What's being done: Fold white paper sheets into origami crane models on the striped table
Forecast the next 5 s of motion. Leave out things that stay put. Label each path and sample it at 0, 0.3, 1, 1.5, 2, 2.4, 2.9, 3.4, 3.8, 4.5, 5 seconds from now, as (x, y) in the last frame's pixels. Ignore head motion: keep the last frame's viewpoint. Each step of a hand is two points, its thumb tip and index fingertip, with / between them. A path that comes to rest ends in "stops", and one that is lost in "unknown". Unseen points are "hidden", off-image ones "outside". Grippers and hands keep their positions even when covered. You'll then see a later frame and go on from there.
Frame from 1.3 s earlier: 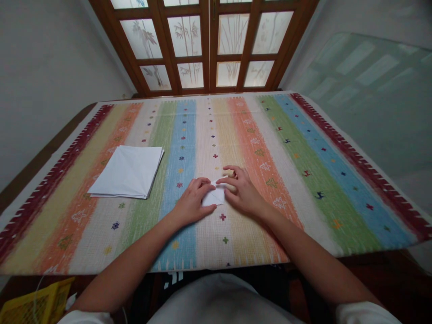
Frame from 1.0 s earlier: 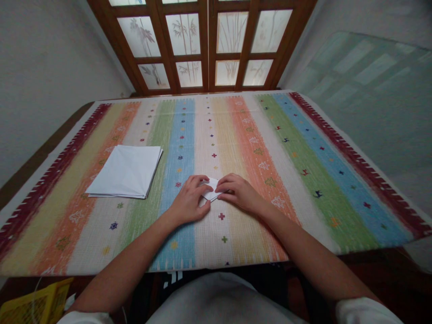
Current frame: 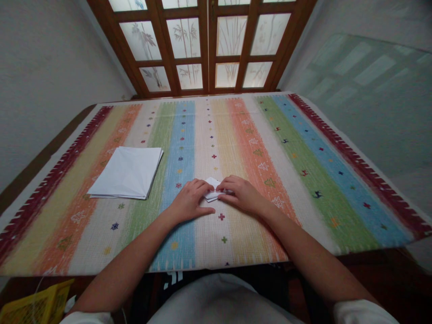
folded white origami paper: (212, 190) (214, 190) (213, 197) (213, 197) (214, 192) (215, 193) (216, 194) (216, 192) (215, 194) (215, 196) (216, 200)
left hand: (215, 209)/(214, 194) (213, 203)/(214, 192) (207, 191)/(210, 185) (206, 193)/(207, 190) (205, 199)/(209, 198) (214, 205)/(210, 202) (207, 195)/(208, 195) (208, 195)/(209, 193) (206, 195)/(209, 184) (210, 190)/(211, 186) (210, 195)/(211, 197)
right hand: (218, 196)/(216, 194) (220, 194)/(216, 191) (221, 194)/(214, 187) (221, 196)/(217, 193) (224, 194)/(222, 197) (223, 198)/(222, 200) (224, 192)/(222, 192) (225, 192)/(219, 187) (225, 191)/(219, 189) (223, 190)/(220, 191) (224, 194)/(219, 198)

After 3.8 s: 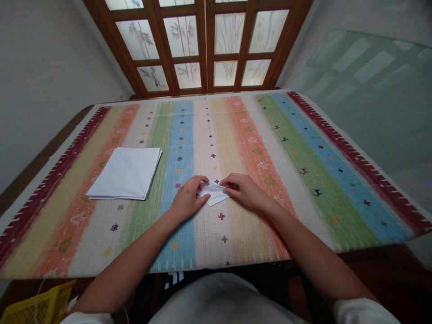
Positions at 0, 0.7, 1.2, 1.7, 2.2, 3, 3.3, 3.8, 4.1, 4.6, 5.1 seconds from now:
left hand: (206, 195)/(208, 184) (209, 190)/(211, 186) (209, 194)/(211, 196) (212, 200)/(214, 196) (212, 200)/(213, 200) (215, 193)/(215, 188) (215, 194)/(214, 188) (211, 187)/(209, 183) (210, 187)/(207, 183) (212, 189)/(206, 178) (209, 187)/(210, 180)
right hand: (225, 190)/(219, 188) (223, 190)/(219, 191) (224, 193)/(219, 197) (223, 196)/(219, 197) (227, 201)/(223, 196) (215, 201)/(215, 189) (216, 195)/(212, 189) (214, 199)/(214, 184) (214, 199)/(215, 187) (218, 201)/(216, 189) (217, 195)/(214, 189)

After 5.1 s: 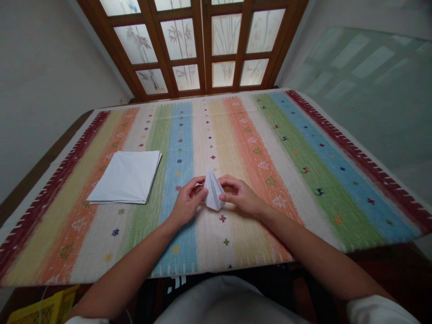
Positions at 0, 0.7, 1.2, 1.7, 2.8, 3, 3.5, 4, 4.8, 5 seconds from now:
left hand: (209, 189)/(210, 182) (209, 189)/(207, 189) (210, 193)/(207, 189) (210, 191)/(210, 187) (204, 192)/(207, 188) (203, 195)/(211, 193) (214, 201)/(210, 199) (208, 200)/(210, 196) (209, 202)/(214, 206) (208, 204)/(213, 207)
right hand: (217, 197)/(214, 191) (217, 192)/(215, 190) (216, 190)/(216, 191) (217, 190)/(215, 188) (216, 197)/(222, 191) (217, 203)/(216, 198) (216, 195)/(215, 193) (217, 197)/(212, 191) (220, 197)/(217, 199) (221, 206)/(218, 206)

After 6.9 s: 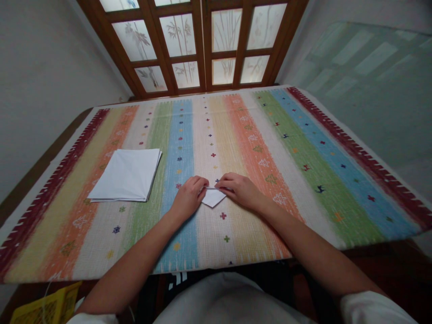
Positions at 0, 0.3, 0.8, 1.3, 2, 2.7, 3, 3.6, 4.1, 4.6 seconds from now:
folded white origami paper: (213, 197) (216, 197) (215, 192) (218, 193) (218, 188) (215, 187) (214, 187) (213, 183) (215, 184) (215, 189)
left hand: (204, 189)/(208, 189) (213, 199)/(213, 195) (212, 199)/(209, 202) (210, 196)/(213, 199) (211, 194)/(210, 195) (212, 190)/(208, 194) (213, 191)/(209, 195) (217, 193)/(213, 194) (211, 189)/(209, 191) (211, 192)/(212, 194)
right hand: (219, 189)/(214, 190) (219, 191)/(216, 192) (220, 193)/(221, 194) (223, 195)/(219, 194) (222, 188)/(220, 185) (221, 182)/(228, 174) (211, 193)/(225, 185) (212, 188)/(216, 184) (215, 186)/(216, 176) (215, 187)/(216, 181)

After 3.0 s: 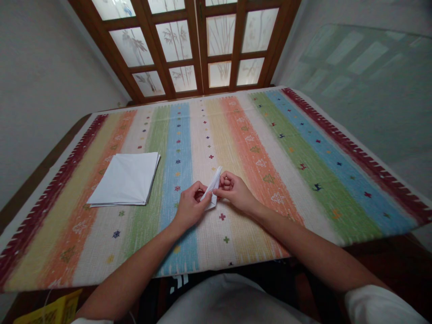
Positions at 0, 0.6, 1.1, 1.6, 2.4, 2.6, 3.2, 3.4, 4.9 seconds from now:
left hand: (211, 192)/(208, 197) (215, 195)/(211, 196) (209, 191)/(207, 192) (209, 193)/(210, 195) (212, 195)/(211, 196) (212, 195)/(209, 197) (208, 193)/(210, 193) (212, 194)/(210, 192) (210, 191)/(211, 188)
right hand: (210, 194)/(223, 186) (210, 189)/(214, 185) (213, 187)/(215, 178) (214, 188)/(214, 183) (215, 188)/(218, 182) (215, 188)/(219, 183) (212, 192)/(217, 185) (212, 191)/(216, 185) (213, 190)/(218, 180)

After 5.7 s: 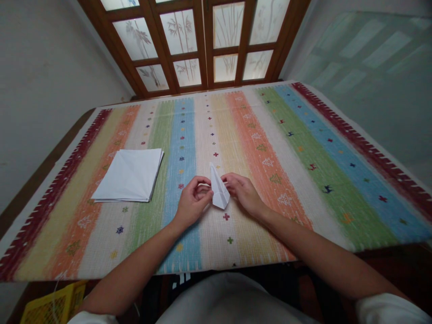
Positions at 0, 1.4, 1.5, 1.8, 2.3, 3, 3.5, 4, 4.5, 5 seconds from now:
folded white origami paper: (219, 190) (215, 196) (215, 196) (213, 197) (216, 193) (216, 194) (216, 203) (218, 200) stops
left hand: (214, 192)/(210, 185) (219, 196)/(213, 188) (218, 195)/(211, 189) (214, 189)/(208, 189) (216, 192)/(209, 186) (210, 194)/(213, 181) (201, 205)/(215, 206) (212, 203)/(210, 195) (215, 198)/(204, 184) (208, 195)/(213, 200)
right hand: (223, 179)/(220, 185) (217, 192)/(217, 189) (216, 193)/(217, 189) (220, 187)/(215, 190) (221, 184)/(218, 188) (221, 195)/(218, 182) (222, 214)/(218, 214) (223, 205)/(218, 182) (222, 203)/(219, 166) (226, 193)/(225, 203)

